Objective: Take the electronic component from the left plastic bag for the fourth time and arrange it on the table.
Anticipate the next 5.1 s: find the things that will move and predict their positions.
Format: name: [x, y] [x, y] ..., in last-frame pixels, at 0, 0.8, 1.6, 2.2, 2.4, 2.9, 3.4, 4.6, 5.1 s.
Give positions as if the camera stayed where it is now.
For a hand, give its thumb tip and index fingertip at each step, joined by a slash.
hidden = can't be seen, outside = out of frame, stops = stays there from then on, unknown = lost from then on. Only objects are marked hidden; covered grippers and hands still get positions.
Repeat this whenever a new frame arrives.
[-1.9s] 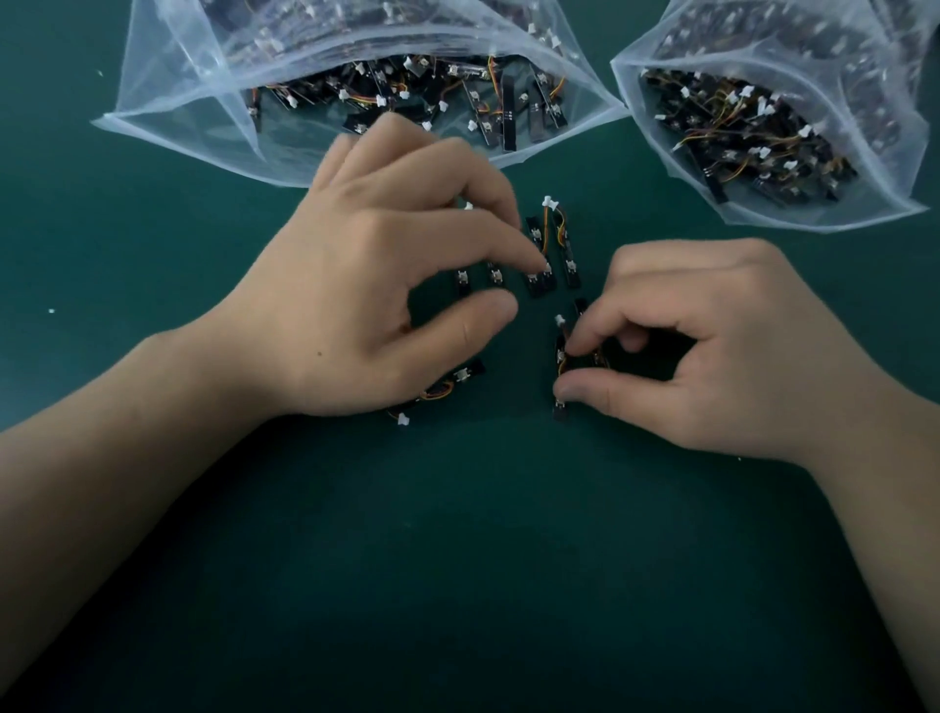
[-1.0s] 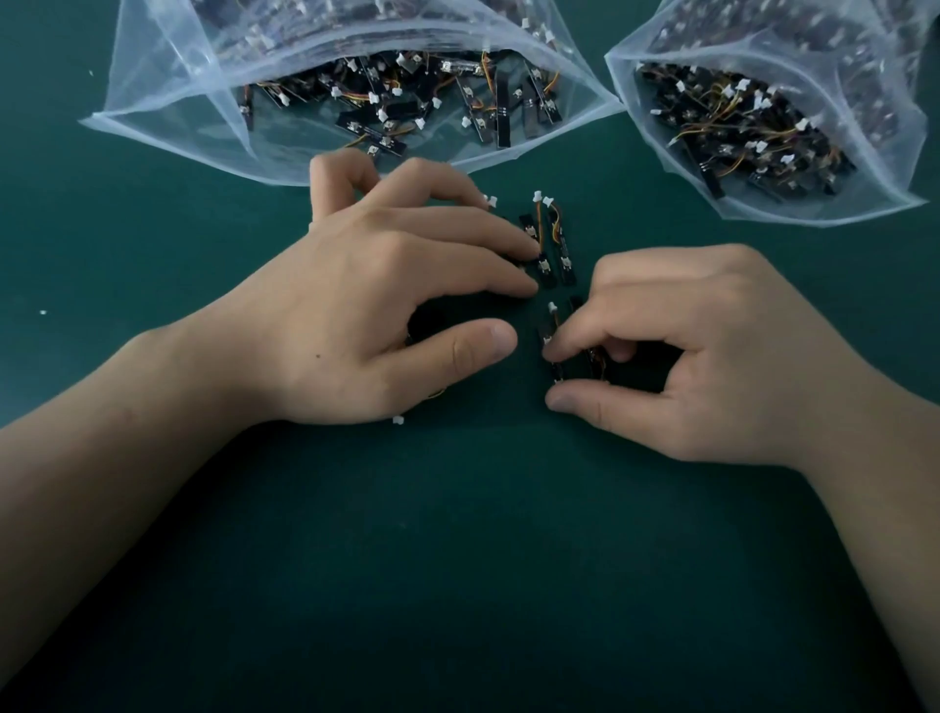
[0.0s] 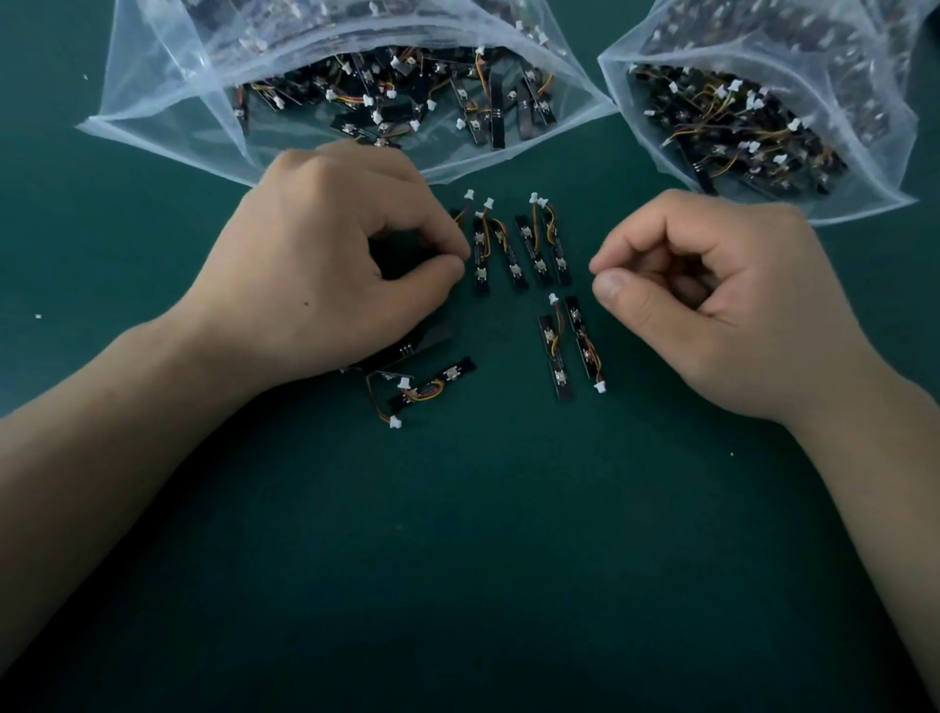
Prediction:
black circuit strip with orange wires: [555, 354] [557, 351] [554, 324] stops
black circuit strip with orange wires: [433, 384] [433, 384] [433, 384] [441, 390] [456, 372] [507, 310] [519, 313] [506, 294] [528, 319]
left hand: [448, 255]/[461, 256] [446, 253]/[433, 282] [414, 334]/[428, 343] [375, 305]/[403, 319] [452, 309]/[465, 316] [485, 307]/[479, 298] [487, 306]/[486, 308] [491, 276]/[489, 280] [461, 296]/[474, 291]
right hand: [602, 280]/[604, 286] [550, 375]/[550, 340] [587, 332]/[606, 341] [483, 371]/[509, 367] [512, 340]/[534, 353] [562, 285]/[580, 308] [561, 291]/[583, 308] [547, 294]/[574, 310] unknown

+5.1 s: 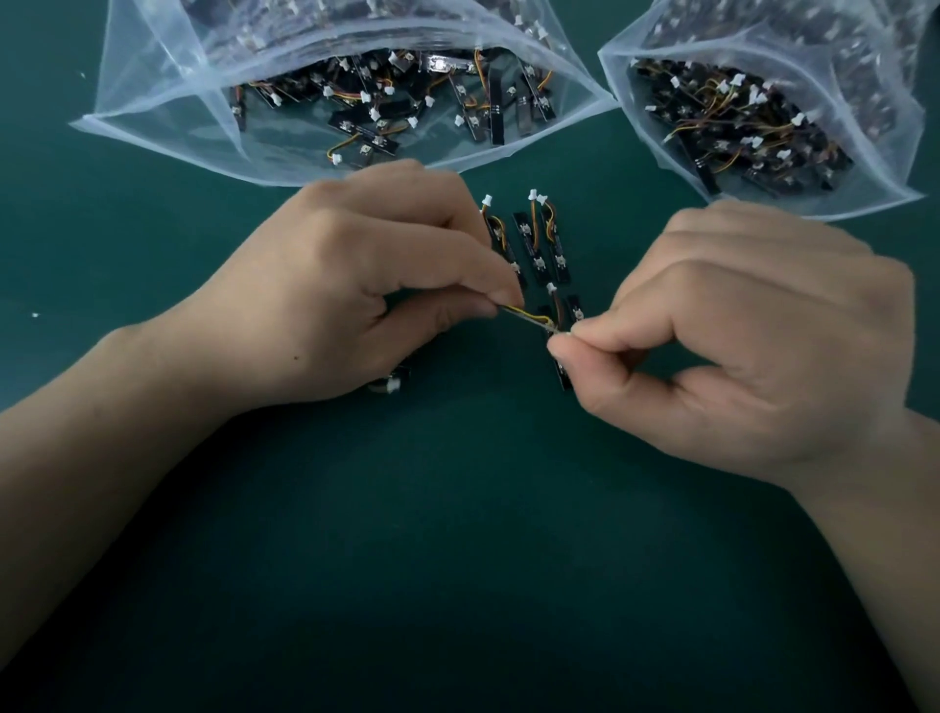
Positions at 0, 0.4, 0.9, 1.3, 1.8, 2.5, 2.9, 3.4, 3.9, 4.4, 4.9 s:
black circuit strip with orange wires: [526, 318] [524, 339] [523, 364] [525, 353] stops
left hand: [458, 294]/[472, 289] [402, 256]/[479, 150] [396, 250]/[473, 216] [396, 252]/[474, 233] [406, 255]/[471, 251] [414, 255]/[467, 262] [412, 255]/[465, 261] [456, 278]/[485, 279] [445, 263]/[460, 280] [457, 280]/[481, 295] [462, 280]/[481, 293]

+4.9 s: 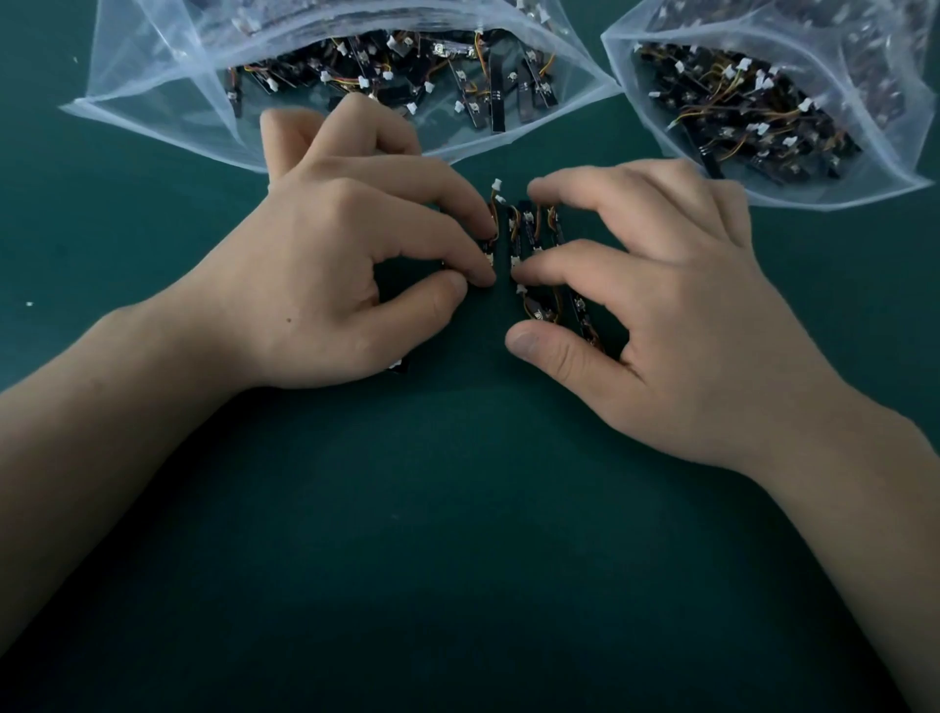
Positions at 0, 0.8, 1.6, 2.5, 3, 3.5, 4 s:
black circuit strip with orange wires: [530, 315] [530, 315] [530, 315] [536, 333] [533, 334] [532, 335] [526, 338]
left hand: [462, 268]/[481, 283] [464, 284]/[477, 285] [468, 289]/[481, 288] [428, 250]/[419, 280] [428, 254]/[427, 283] stops
right hand: [514, 317]/[535, 280] [518, 313]/[532, 275] [516, 314]/[531, 276] [540, 368]/[551, 326] [548, 368]/[557, 302] [546, 368]/[539, 308] [544, 372]/[538, 311]

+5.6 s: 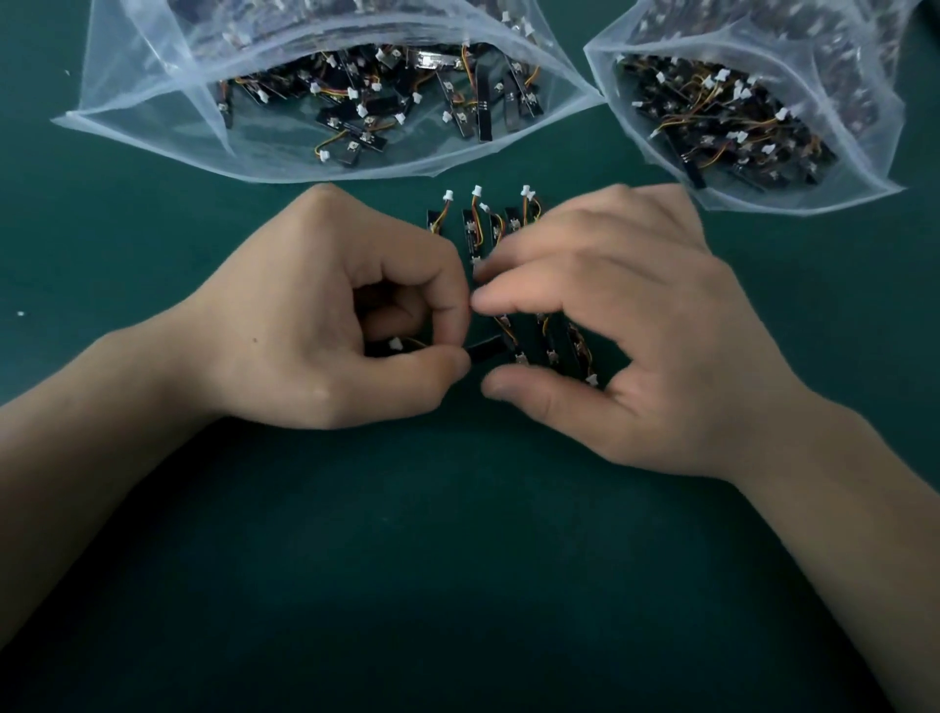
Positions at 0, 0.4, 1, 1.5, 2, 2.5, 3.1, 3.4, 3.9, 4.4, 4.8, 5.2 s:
black circuit strip with orange wires: [464, 354] [469, 335] [486, 283] [504, 267] [506, 289] [489, 371] [477, 374] [483, 347] [485, 357] stops
left hand: [453, 361]/[433, 357] [478, 344]/[456, 345] [480, 295]/[467, 286] [471, 254]/[465, 247] [465, 244]/[467, 243] [421, 196]/[436, 201] [419, 206]/[420, 229] [416, 207]/[439, 239] [421, 209]/[440, 243] [421, 224]/[387, 288] [402, 364]/[383, 327] [463, 322]/[433, 328]
right hand: [488, 348]/[489, 300] [492, 311]/[519, 320] [530, 266]/[552, 291] [553, 256]/[572, 284] [531, 293]/[559, 303] [530, 352]/[565, 387] [502, 385]/[506, 389] [500, 360]/[506, 358] [528, 348]/[530, 350] [499, 369]/[519, 344] [508, 344]/[524, 341] [506, 333]/[523, 340]

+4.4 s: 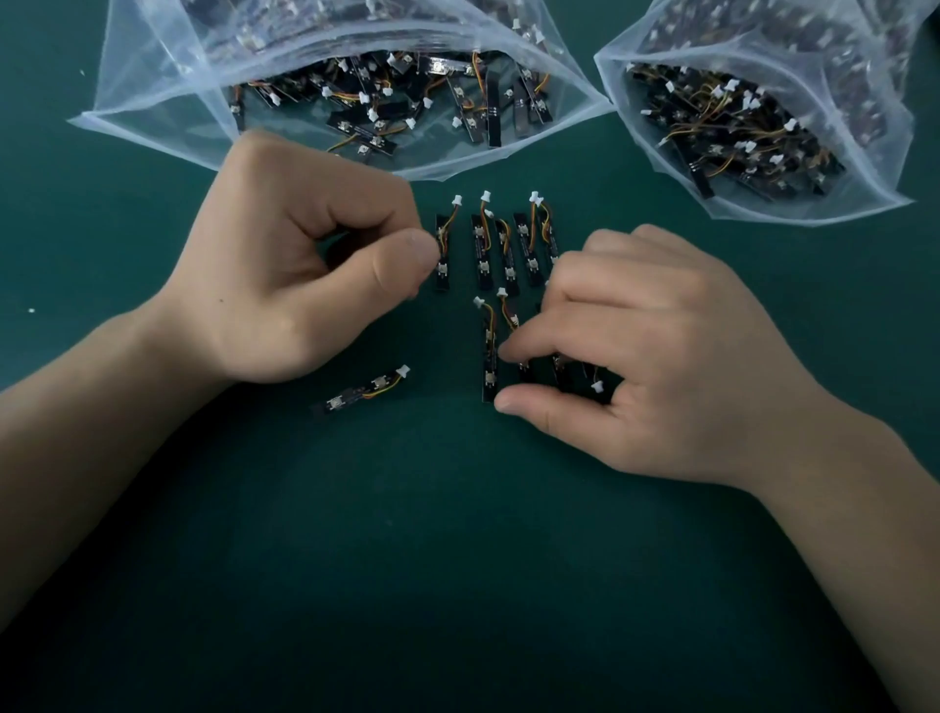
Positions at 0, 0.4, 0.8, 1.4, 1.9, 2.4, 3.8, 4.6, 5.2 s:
black circuit strip with orange wires: [355, 395] [355, 395] [355, 395] [367, 409] [382, 425] [498, 369] [491, 319] [496, 255] [469, 277]
left hand: [429, 228]/[394, 291] [408, 367]/[389, 330] [469, 327]/[439, 331] unknown
right hand: [503, 374]/[524, 349] [513, 348]/[529, 346] [512, 338]/[528, 345] [502, 331]/[518, 336] [522, 309]/[529, 309] [555, 313]/[520, 272] [526, 300]/[533, 313] [538, 280]/[554, 301] [525, 299]/[540, 287]

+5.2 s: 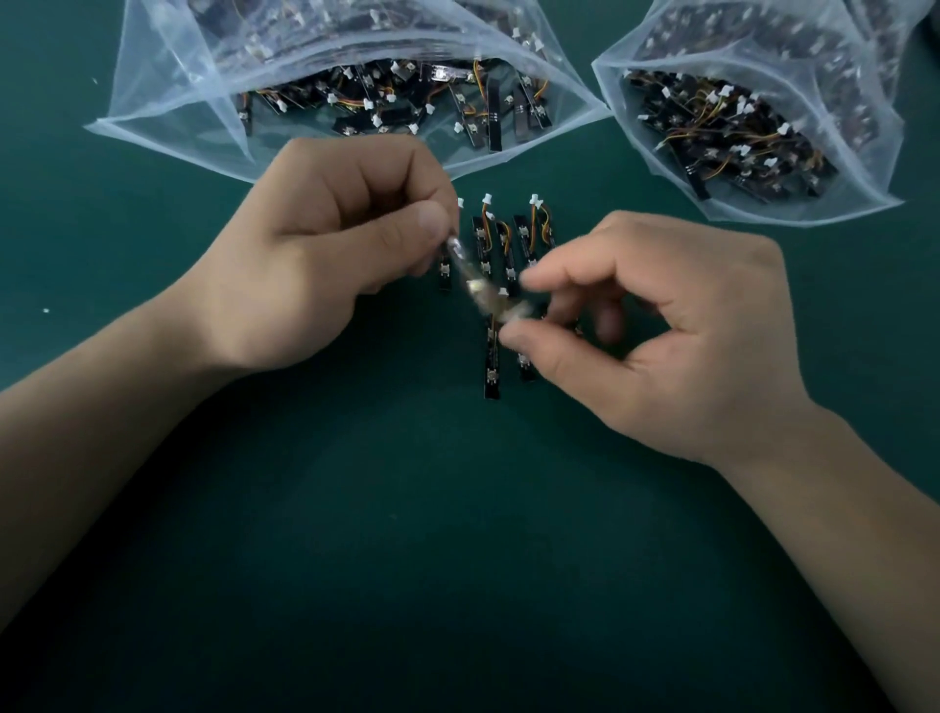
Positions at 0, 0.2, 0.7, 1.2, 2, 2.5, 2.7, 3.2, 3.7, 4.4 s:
black circuit strip with orange wires: [473, 276] [432, 351] [442, 369] [442, 360] [442, 346] [438, 338] stops
left hand: [444, 219]/[429, 254] [438, 287]/[412, 314] [429, 343]/[423, 318] [428, 327]/[445, 324] [454, 386]/[470, 337] [478, 387]/[490, 343] [483, 387]/[493, 360] [456, 257]/[424, 284] [395, 221]/[402, 244] [386, 236]/[407, 254]
right hand: [527, 297]/[541, 286] [619, 211]/[612, 222] [605, 229]/[597, 235] [611, 224]/[602, 238] [611, 227]/[600, 242] [575, 293]/[570, 284] [584, 280]/[576, 287] [625, 234]/[612, 240] [604, 264]/[582, 242] [604, 262]/[582, 243]

